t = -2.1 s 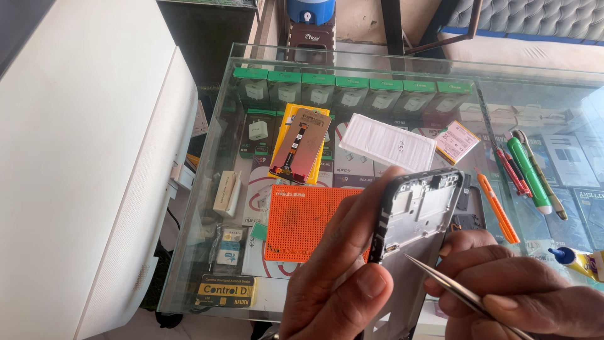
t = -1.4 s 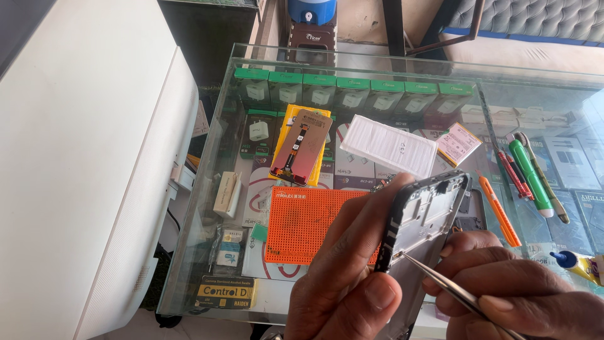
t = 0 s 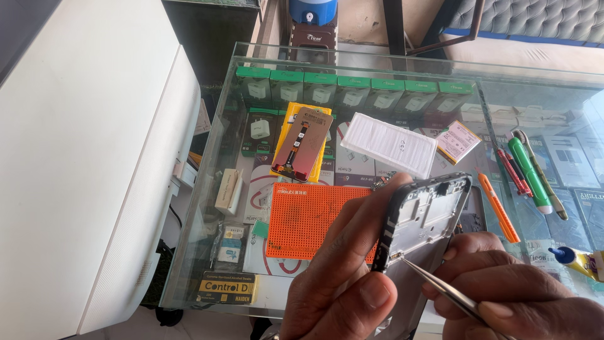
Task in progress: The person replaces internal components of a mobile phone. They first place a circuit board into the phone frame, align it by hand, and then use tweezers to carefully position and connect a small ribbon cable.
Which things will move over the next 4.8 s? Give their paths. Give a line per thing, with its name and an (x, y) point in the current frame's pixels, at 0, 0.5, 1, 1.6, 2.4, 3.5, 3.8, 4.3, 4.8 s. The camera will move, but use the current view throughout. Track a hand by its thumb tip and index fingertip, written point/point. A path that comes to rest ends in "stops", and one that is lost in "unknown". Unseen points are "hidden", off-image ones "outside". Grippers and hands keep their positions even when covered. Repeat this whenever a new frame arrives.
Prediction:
phone frame: (414, 264) (414, 267) (411, 268) (409, 260) (409, 250) stops
metal tweezers: (459, 300) (456, 300) (454, 302) (453, 296) (459, 287) (451, 291) (451, 289) (450, 285) (448, 290)
left hand: (378, 277)/(402, 188) (377, 282)/(403, 192) (375, 287)/(398, 189) (375, 274)/(400, 187) (378, 264)/(403, 181) (375, 265)/(400, 185) (378, 263)/(401, 181) stops
right hand: (457, 335)/(496, 306) (454, 332)/(496, 304) (450, 326)/(493, 302) (451, 318)/(488, 290) (454, 311)/(491, 282) (446, 309)/(473, 282) (447, 303)/(481, 282) (450, 301)/(483, 282) (444, 306)/(480, 285)

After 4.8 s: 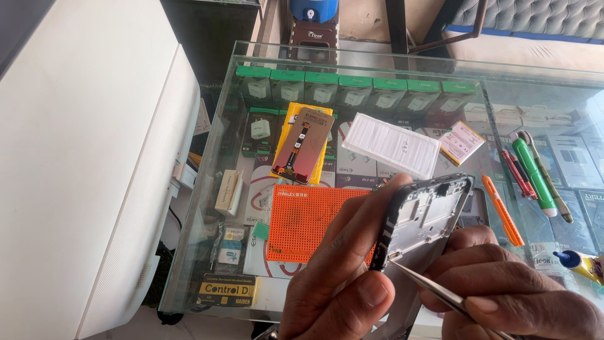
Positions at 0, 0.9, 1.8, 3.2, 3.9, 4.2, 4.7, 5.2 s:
phone frame: (411, 263) (404, 256) (381, 253) (333, 237) (367, 226) (364, 229) (364, 221) (357, 216)
metal tweezers: (451, 299) (456, 296) (564, 237) hidden hidden hidden hidden (603, 214)
left hand: (378, 277)/(401, 186) (370, 279)/(392, 187) (334, 233)/(361, 164) (293, 204)/(336, 192) (359, 209)/(368, 180) (356, 196)/(365, 186) (358, 201)/(367, 181) (325, 223)/(323, 187)
right hand: (447, 315)/(484, 296) (464, 324)/(491, 297) (548, 246)/(549, 237) unknown

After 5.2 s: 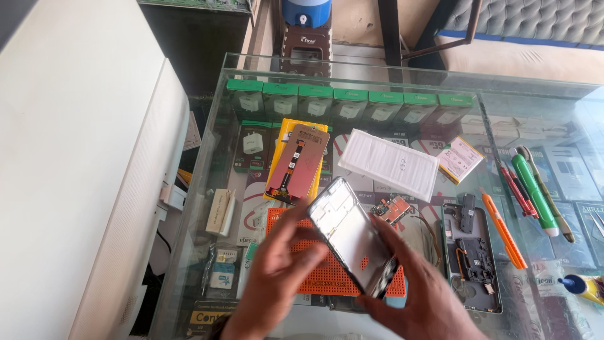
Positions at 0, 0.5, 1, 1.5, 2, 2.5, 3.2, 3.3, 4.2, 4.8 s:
phone frame: (353, 238) (342, 250) (333, 253) (332, 254) (334, 258) (334, 247) stops
circuit board with copper shield: (393, 212) (393, 212) (393, 212) (394, 208) (382, 221) (306, 251) stops
left hand: (319, 247)/(317, 207) (274, 270)/(255, 220) (279, 276)/(268, 232) (283, 284)/(275, 241) (287, 279)/(278, 229) (302, 270)/(287, 206) stops
right hand: (362, 301)/(376, 218) (382, 276)/(359, 215) (370, 281)/(361, 223) (387, 227)/(414, 184) (385, 243)/(409, 184) (335, 271)/(334, 199) (330, 268)/(323, 197) (329, 268)/(323, 197) (329, 269)/(322, 197) (324, 265)/(321, 200)

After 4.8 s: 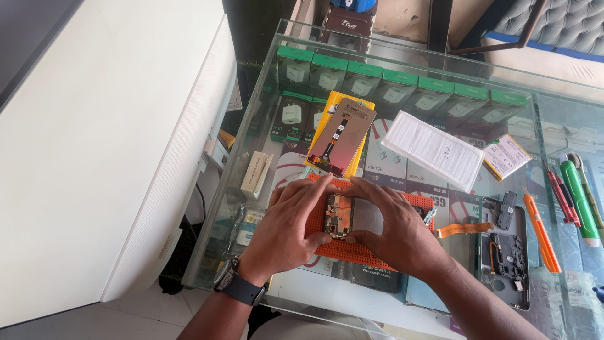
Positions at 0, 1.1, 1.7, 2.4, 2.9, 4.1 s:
circuit board with copper shield: (339, 216) (340, 217) (338, 215) (349, 189) (359, 178) (374, 189)
left hand: (331, 241)/(326, 174) (313, 220)/(325, 217) (313, 226)/(323, 225) (330, 205)/(326, 181) (341, 180)/(344, 156) (344, 199)/(361, 171)
right hand: (350, 240)/(356, 176) (348, 229)/(343, 201) (347, 229)/(345, 199) (352, 225)/(375, 163) (371, 201)/(392, 161) (380, 198)/(386, 170)

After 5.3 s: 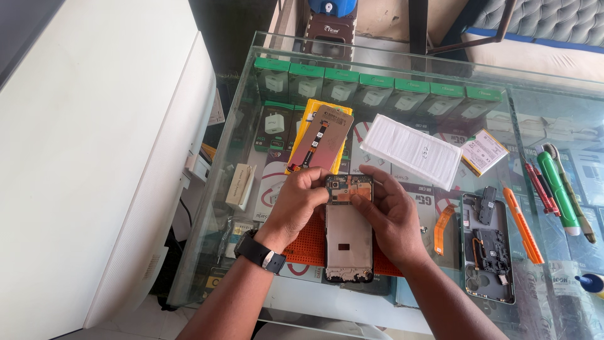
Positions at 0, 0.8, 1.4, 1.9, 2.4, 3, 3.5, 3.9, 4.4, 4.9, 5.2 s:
left hand: (328, 192)/(341, 186) (330, 189)/(338, 192) (330, 190)/(341, 186) (332, 191)/(343, 185) (340, 198)/(341, 178) (339, 198)/(341, 180) (338, 198)/(341, 181) (332, 189)/(341, 188) (331, 193)/(340, 191) (328, 186)/(337, 194) (329, 182)/(335, 196)
right hand: (356, 198)/(361, 169) (352, 201)/(359, 172) (354, 200)/(360, 170) (354, 200)/(360, 170) (359, 194)/(362, 171) (364, 191)/(360, 167) stops

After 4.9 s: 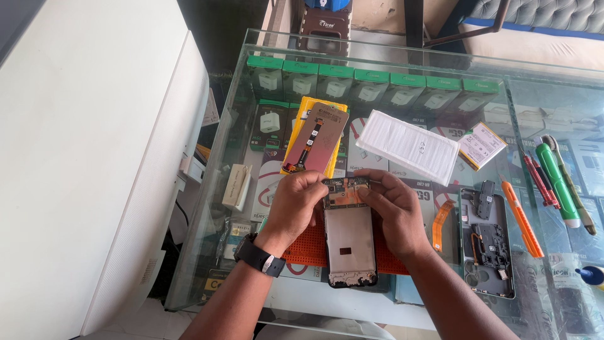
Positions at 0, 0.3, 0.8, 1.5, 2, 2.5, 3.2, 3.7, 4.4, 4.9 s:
left hand: (325, 186)/(334, 193) (325, 182)/(331, 195) (325, 180)/(324, 200) (329, 176)/(322, 199) (338, 183)/(339, 193) (336, 182)/(343, 181) (330, 197)/(341, 170) (330, 197)/(342, 168) (327, 189)/(341, 169) (328, 193)/(342, 169)

